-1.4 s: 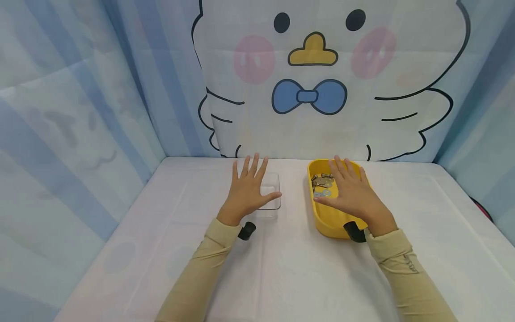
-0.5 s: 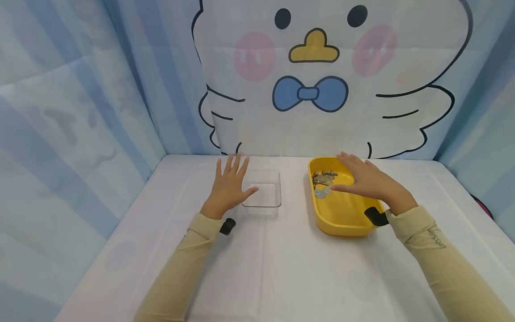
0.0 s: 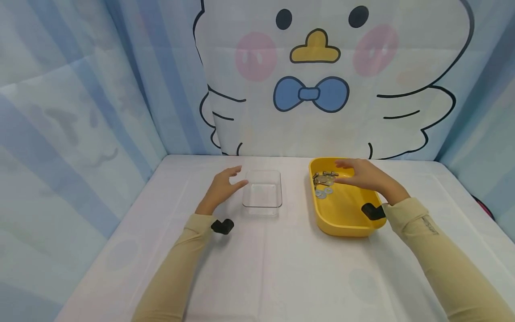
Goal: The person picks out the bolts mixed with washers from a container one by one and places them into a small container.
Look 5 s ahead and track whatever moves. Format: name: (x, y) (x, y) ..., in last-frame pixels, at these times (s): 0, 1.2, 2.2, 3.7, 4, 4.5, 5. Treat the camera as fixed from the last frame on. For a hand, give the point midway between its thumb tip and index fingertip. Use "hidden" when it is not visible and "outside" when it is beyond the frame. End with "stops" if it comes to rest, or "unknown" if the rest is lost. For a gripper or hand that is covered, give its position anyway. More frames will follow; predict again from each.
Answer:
left hand: (246, 174) (246, 185) stops
right hand: (334, 173) (326, 175) (325, 185) stops

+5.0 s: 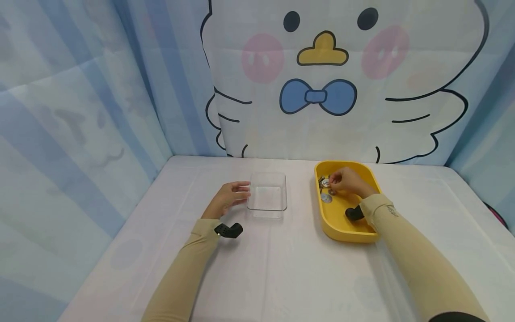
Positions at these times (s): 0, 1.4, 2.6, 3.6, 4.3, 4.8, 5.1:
small silver bolt: hidden (326, 173) (313, 163) (280, 167) (274, 172) (271, 176) (270, 178)
right hand: (331, 186) (331, 175) (319, 165) (289, 167) (281, 171) (278, 174) (275, 174)

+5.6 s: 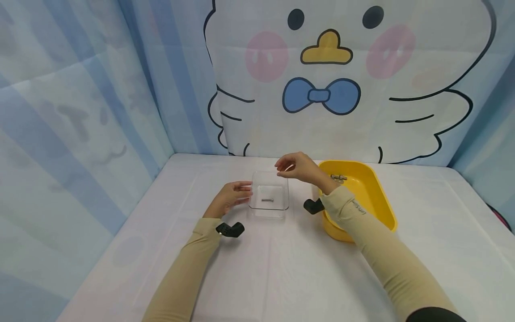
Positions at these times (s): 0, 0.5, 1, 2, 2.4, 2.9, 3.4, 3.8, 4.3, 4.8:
right hand: (278, 171) (288, 169) (305, 167) (326, 177) (324, 185) (322, 189) (322, 189) (323, 192) (324, 195) (327, 195)

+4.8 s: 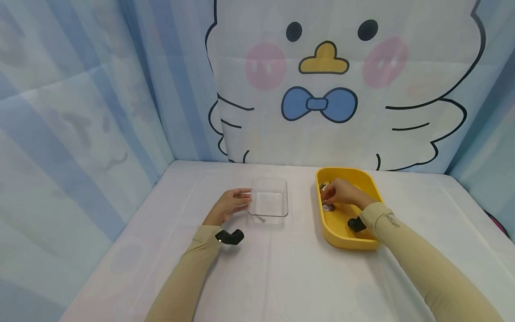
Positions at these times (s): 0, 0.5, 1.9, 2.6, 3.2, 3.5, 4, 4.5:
small silver bolt: hidden (327, 201) (329, 199) (327, 197) (327, 191) (328, 187) (330, 183) (335, 178)
right hand: (325, 201) (330, 201) (333, 200) (332, 198) (331, 193) (332, 190) (334, 185) (338, 179)

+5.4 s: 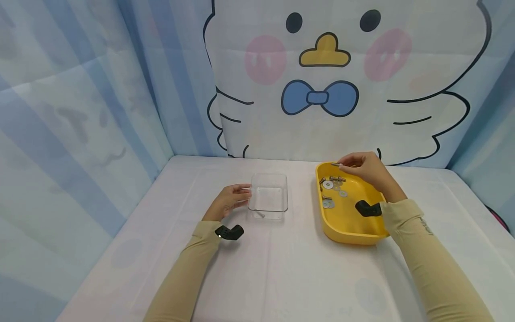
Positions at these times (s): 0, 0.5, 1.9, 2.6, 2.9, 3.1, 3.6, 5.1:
small silver bolt: (336, 165) (328, 161) (300, 153) (293, 155) (291, 156) (290, 158) (282, 164) (258, 205)
right hand: (338, 165) (332, 163) (306, 155) (299, 157) (296, 159) (295, 160) (288, 166) (272, 178)

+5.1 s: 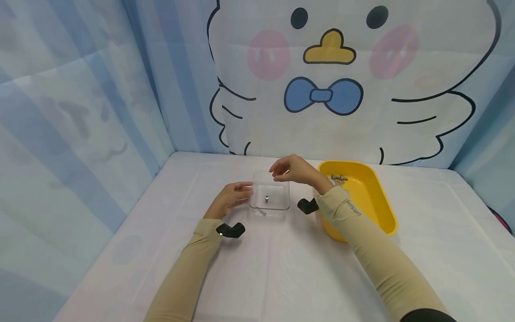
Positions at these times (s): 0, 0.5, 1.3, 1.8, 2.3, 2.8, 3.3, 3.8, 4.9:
right hand: (274, 177) (278, 176) (295, 175) (312, 176) (327, 182) (328, 189) (329, 193) (331, 195) (332, 197)

